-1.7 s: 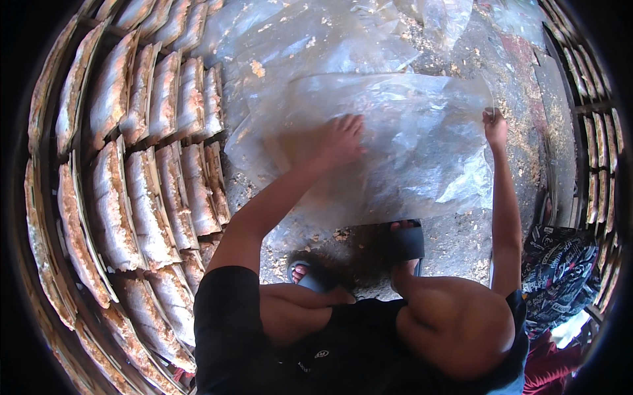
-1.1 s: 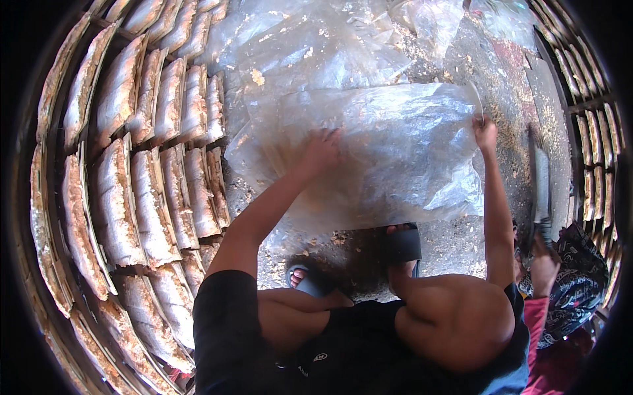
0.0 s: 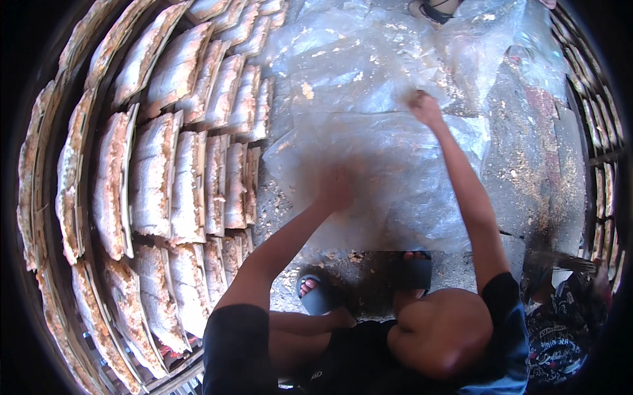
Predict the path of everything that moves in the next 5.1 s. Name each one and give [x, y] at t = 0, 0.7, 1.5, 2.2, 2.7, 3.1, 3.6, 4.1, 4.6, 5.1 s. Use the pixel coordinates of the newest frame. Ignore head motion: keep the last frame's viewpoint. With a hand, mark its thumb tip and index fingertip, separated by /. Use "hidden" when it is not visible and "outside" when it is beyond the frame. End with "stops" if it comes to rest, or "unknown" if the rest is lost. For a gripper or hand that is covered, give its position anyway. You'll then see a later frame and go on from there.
translucent plastic sheet: [361, 74] [358, 77] [305, 65] [305, 64] [325, 71] [322, 76] [324, 73] [324, 80] [318, 77] [330, 67]
left hand: [349, 189]/[348, 173] [342, 180]/[328, 160] [360, 132]/[352, 100] [343, 206]/[342, 199] [385, 129]/[380, 112] [353, 125]/[332, 102] [351, 124]/[333, 101] [351, 125]/[343, 107] [352, 125]/[355, 107] [348, 114]/[333, 93]
right hand: [406, 106]/[412, 94] [407, 52]/[411, 47] [348, 19]/[340, 12] [343, 30]/[330, 13] [347, 20]/[330, 3] [373, 34]/[352, 17] [388, 49]/[366, 36] [385, 54]/[361, 44] [392, 64]/[363, 49] [395, 49]/[374, 30]

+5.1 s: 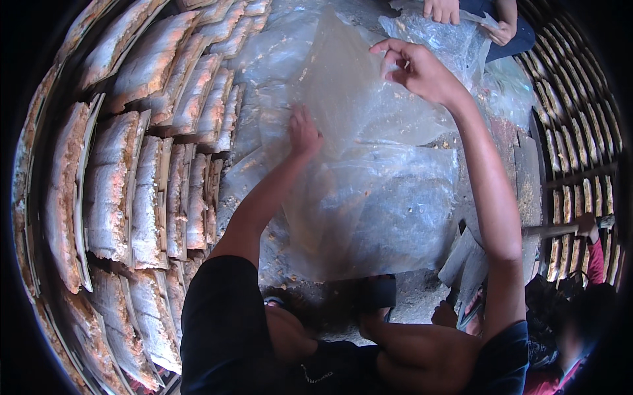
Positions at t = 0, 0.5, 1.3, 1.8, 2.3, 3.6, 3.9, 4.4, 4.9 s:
translucent plastic sheet: [338, 89] [337, 115] [349, 106] [311, 90] [313, 107] [298, 92] [294, 109] [290, 102] [297, 102]
left hand: [317, 131]/[304, 109] [374, 85]/[362, 28] [330, 61]/[330, 63] [311, 46]/[320, 57] [319, 63]/[327, 73] [284, 64]/[279, 24] [273, 20]/[287, 31] [242, 22]/[274, 38] [253, 23]/[279, 37]
right hand: [391, 77]/[375, 54] [376, 72]/[363, 40] [361, 27]/[355, 10] [327, 92]/[340, 67] [325, 72]/[324, 78] [327, 13]/[333, 14] [293, 52]/[290, 23] [318, 87]/[324, 55] [327, 88]/[326, 48]

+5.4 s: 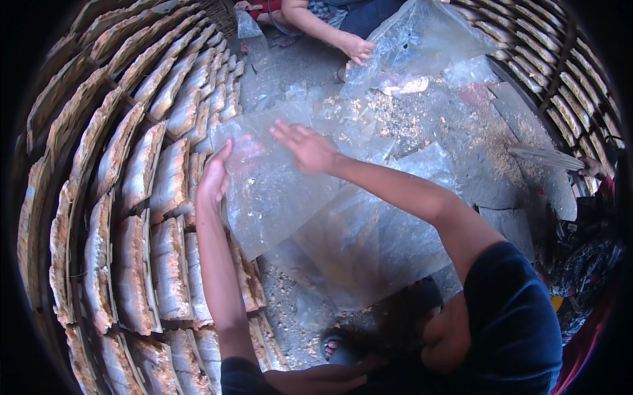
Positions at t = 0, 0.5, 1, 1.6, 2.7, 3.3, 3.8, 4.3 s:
translucent plastic sheet: [277, 178] [271, 181] [272, 189] [281, 131] [285, 188] [300, 195] [288, 176] [296, 167]
left hand: [230, 136]/[250, 139] [220, 145]/[241, 147] [231, 151]/[246, 161] [245, 169]/[244, 156] [258, 170]/[250, 156] [267, 162]/[263, 146] [258, 154]/[257, 146] [252, 175]/[251, 166]
right hand: [302, 158]/[280, 131] [291, 141]/[299, 102] [278, 142]/[274, 89] [298, 36]/[302, 39] [266, 130]/[269, 125] [273, 146]/[279, 137] [274, 116]/[281, 117] [299, 88]/[302, 91]

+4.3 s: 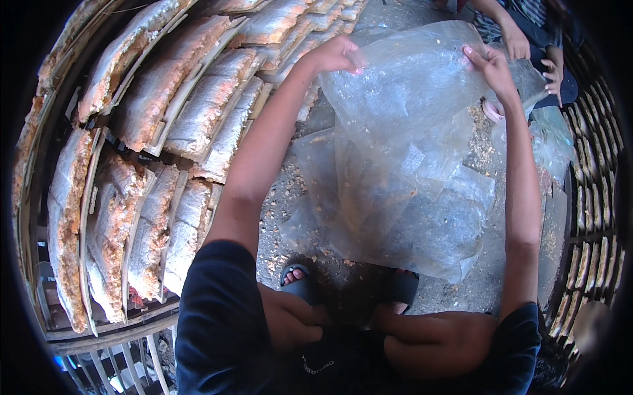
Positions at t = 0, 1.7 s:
translucent plastic sheet: [405, 99] [406, 120]
left hand: [358, 73]/[363, 65] [337, 51]/[339, 47]
right hand: [464, 49]/[461, 53] [486, 30]/[482, 31]

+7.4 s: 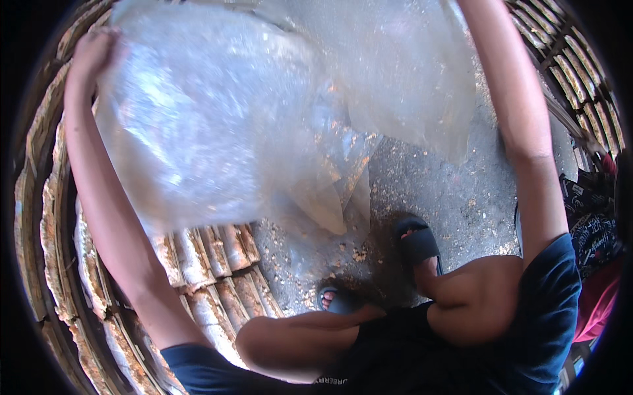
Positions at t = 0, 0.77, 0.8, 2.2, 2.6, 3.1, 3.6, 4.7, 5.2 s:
translucent plastic sheet: [396, 69] [421, 64] [416, 62] [293, 70] [290, 68] [295, 68] [307, 73] [289, 77] outside
translucent plastic sheet: [203, 114] [217, 106] [220, 104] [285, 74] [286, 70] [291, 70] [303, 75] [285, 80] outside
left hand: [103, 27]/[103, 35] [191, 24]/[195, 25] [201, 23]/[205, 24] [185, 78]/[166, 67] [197, 87]/[176, 88] [213, 91]/[197, 82] [223, 90]/[220, 78] [177, 117]/[169, 115] [89, 65]/[74, 38]

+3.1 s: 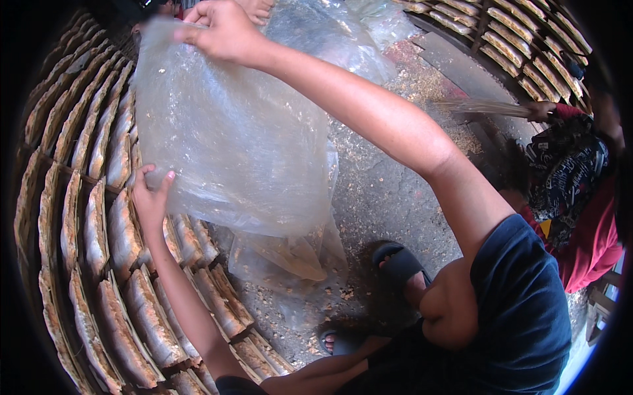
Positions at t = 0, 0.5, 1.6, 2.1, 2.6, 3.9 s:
translucent plastic sheet: [235, 138] [247, 140] [231, 149] [159, 96] [289, 111] [374, 213]
translucent plastic sheet: [232, 141] [244, 143] [228, 153] [157, 101] [288, 117] [371, 213]
left hand: [169, 173]/[154, 166] [178, 170]/[173, 159] [143, 203]/[135, 203] [57, 170]/[39, 141] [218, 230]/[193, 150] [314, 278]/[315, 277]
right hand: [172, 43]/[184, 36] [192, 50]/[204, 48] [233, 52]/[238, 34] unknown

